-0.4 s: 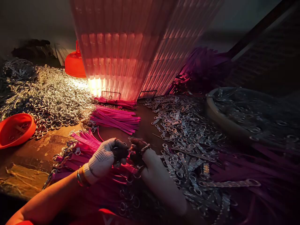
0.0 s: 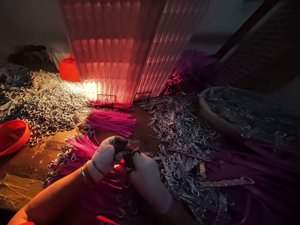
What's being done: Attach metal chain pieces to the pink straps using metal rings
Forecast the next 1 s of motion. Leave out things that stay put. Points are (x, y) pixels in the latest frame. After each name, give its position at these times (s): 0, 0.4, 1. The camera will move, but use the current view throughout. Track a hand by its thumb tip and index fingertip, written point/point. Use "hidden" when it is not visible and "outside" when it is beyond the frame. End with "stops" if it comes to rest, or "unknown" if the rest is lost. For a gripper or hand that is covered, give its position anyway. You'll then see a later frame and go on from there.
flat metal chain piece: (133, 153) (146, 145) (128, 150)
small metal ring: (127, 149) (139, 142) (127, 148)
right hand: (133, 163)/(130, 163) (143, 146)/(137, 144) (133, 158)/(128, 156)

